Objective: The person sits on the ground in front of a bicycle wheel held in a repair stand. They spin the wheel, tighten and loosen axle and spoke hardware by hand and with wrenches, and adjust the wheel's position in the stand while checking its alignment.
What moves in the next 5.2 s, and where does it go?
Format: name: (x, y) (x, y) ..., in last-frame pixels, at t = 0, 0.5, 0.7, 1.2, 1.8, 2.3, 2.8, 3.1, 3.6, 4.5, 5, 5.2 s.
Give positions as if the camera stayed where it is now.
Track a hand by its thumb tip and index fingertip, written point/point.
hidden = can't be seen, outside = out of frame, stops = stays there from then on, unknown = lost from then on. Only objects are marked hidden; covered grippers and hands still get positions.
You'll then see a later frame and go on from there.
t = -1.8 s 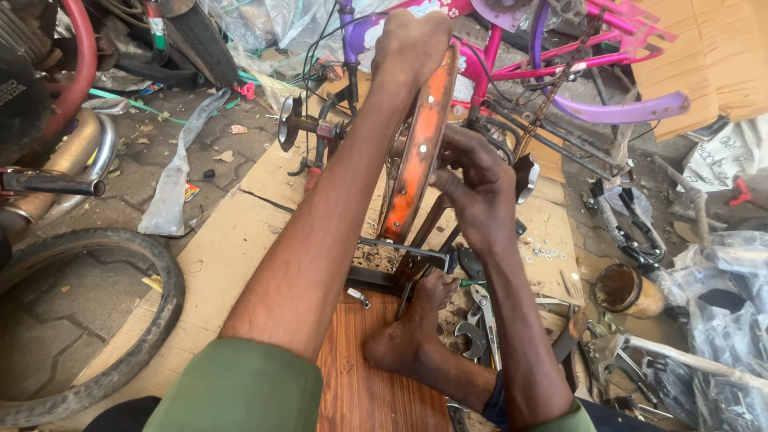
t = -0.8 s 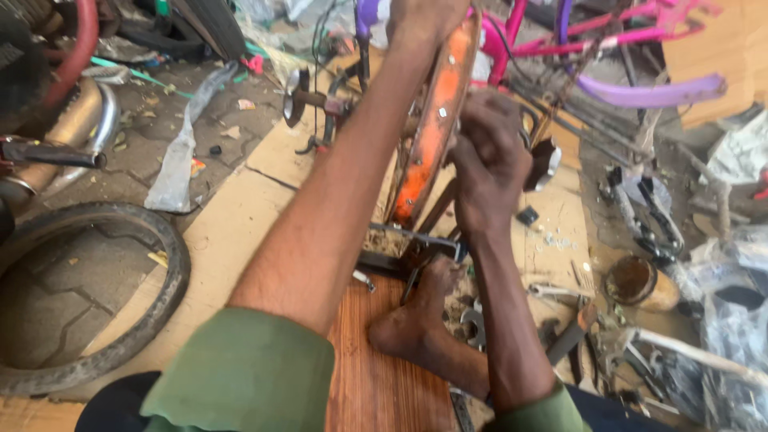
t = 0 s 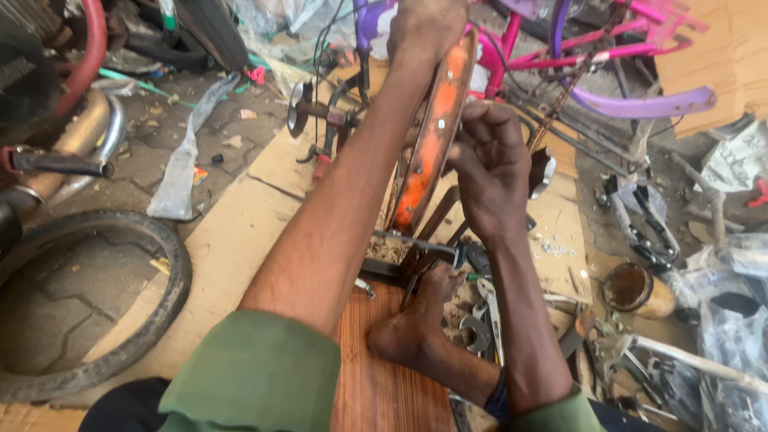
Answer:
small silver spoke wrench: hidden hidden hidden hidden hidden (456, 115) (457, 114) (458, 113) (460, 112) (475, 91) (468, 97) hidden
left hand: outside/(443, 5) (451, 2)/(431, 13) (450, 7)/(432, 18) (451, 1)/(439, 10) (447, 11)/(429, 21) (452, 27)/(440, 60) (455, 29)/(454, 44) (459, 30)/(452, 38) (458, 30)/(453, 53) (448, 71)/(439, 38) (452, 104)/(441, 61) (447, 100)/(441, 58)
right hand: (453, 141)/(466, 123) (438, 145)/(462, 138) (432, 128)/(443, 108) (434, 131)/(447, 115) (440, 150)/(456, 146) (452, 119)/(443, 100) (444, 121)/(457, 100) (442, 112)/(464, 111) (437, 118)/(428, 87) (466, 112)/(482, 92) (456, 97)/(455, 63) (454, 94)/(456, 65)

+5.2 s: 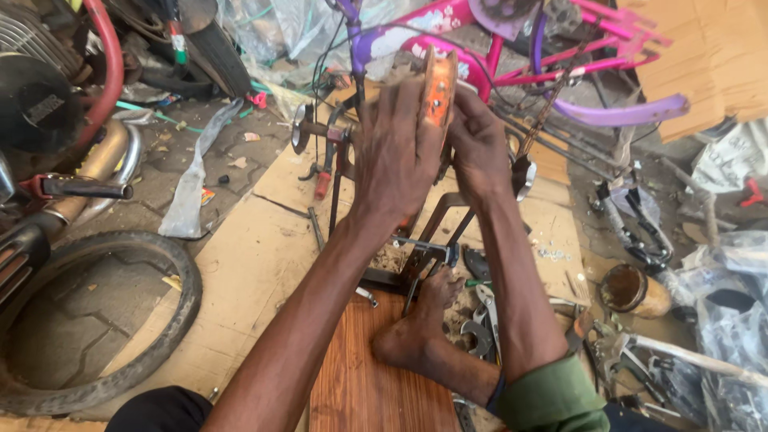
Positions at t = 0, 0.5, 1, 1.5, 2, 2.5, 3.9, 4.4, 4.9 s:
orange bicycle wheel: (432, 134) (437, 133) (440, 134) (439, 136) (441, 135) (436, 141) (440, 168) (436, 174) (431, 181)
left hand: (434, 117)/(427, 81) (437, 119)/(426, 80) (437, 117)/(427, 86) (442, 103)/(432, 77) (442, 96)/(431, 81) (442, 95)/(445, 94) (334, 128)/(324, 139) unknown
right hand: (442, 112)/(442, 86) (433, 118)/(430, 84) (445, 112)/(462, 108) (438, 110)/(433, 76) (455, 100)/(462, 101) (484, 123)/(496, 123) (522, 121)/(519, 129) unknown

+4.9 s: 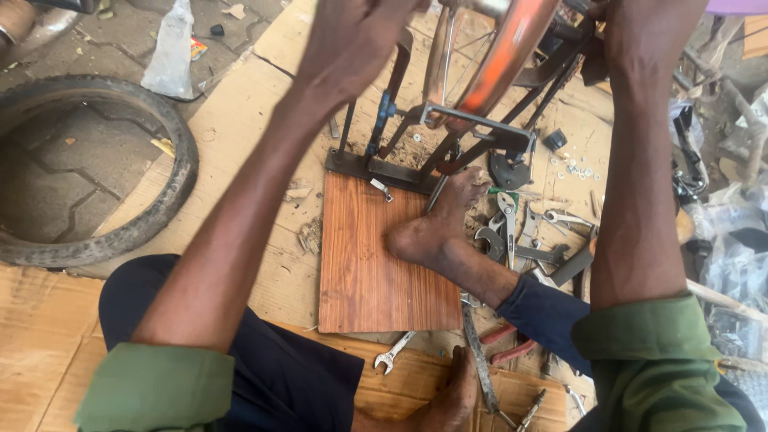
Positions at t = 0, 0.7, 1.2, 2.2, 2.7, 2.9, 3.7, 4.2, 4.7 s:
orange bicycle wheel: (492, 42) (495, 28) (505, 30) (500, 24) (500, 24) (499, 26) (508, 30) (506, 27) (511, 35)
left hand: outside/(418, 24) outside/(404, 92) outside (393, 92)/(398, 85) (404, 42)/(404, 19) outside outside outside/(421, 89) outside

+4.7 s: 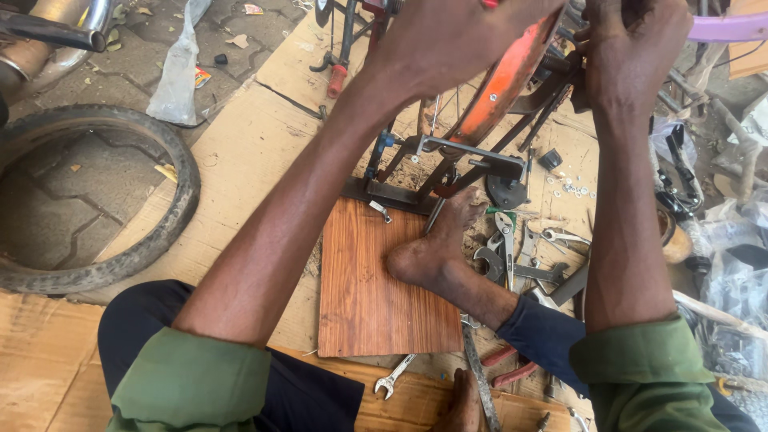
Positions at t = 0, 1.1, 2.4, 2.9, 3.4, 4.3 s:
orange bicycle wheel: (502, 66) (498, 57) (503, 9) (494, 24) (494, 29) (492, 30)
left hand: (534, 10)/(517, 3) outside/(489, 4) (482, 62)/(465, 59) outside outside outside
right hand: outside/(596, 4) outside/(600, 3) (487, 93)/(518, 39) outside outside outside

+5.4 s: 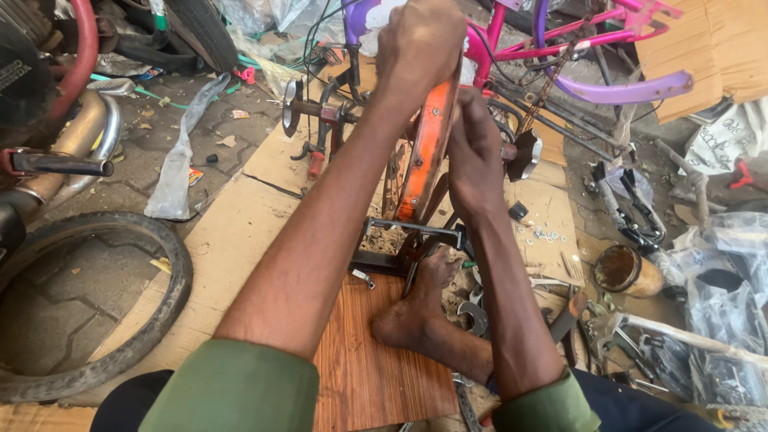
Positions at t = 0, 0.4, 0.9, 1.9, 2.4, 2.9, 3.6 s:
small silver spoke wrench: hidden hidden hidden hidden (459, 111) (533, 109) (533, 112)
right hand: (446, 113)/(437, 98) (416, 123)/(447, 118) (429, 145)/(427, 90) (430, 112)/(449, 105) (443, 123)/(444, 113) (524, 111)/(529, 107) (525, 108)/(521, 113)

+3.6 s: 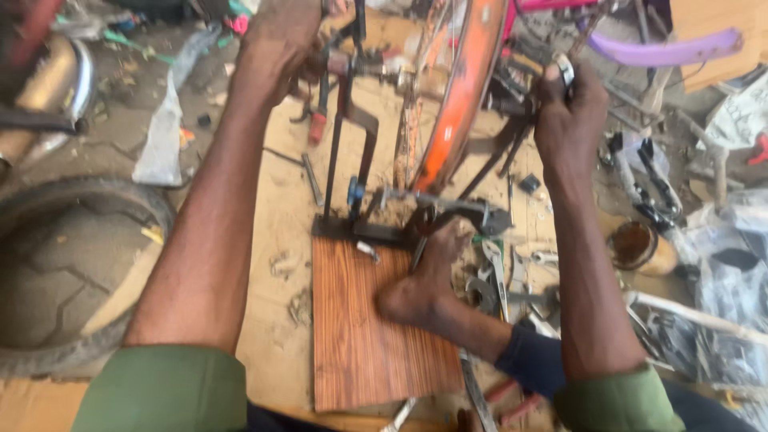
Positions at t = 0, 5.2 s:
right hand: (555, 65)/(549, 71) (550, 88)/(549, 98)

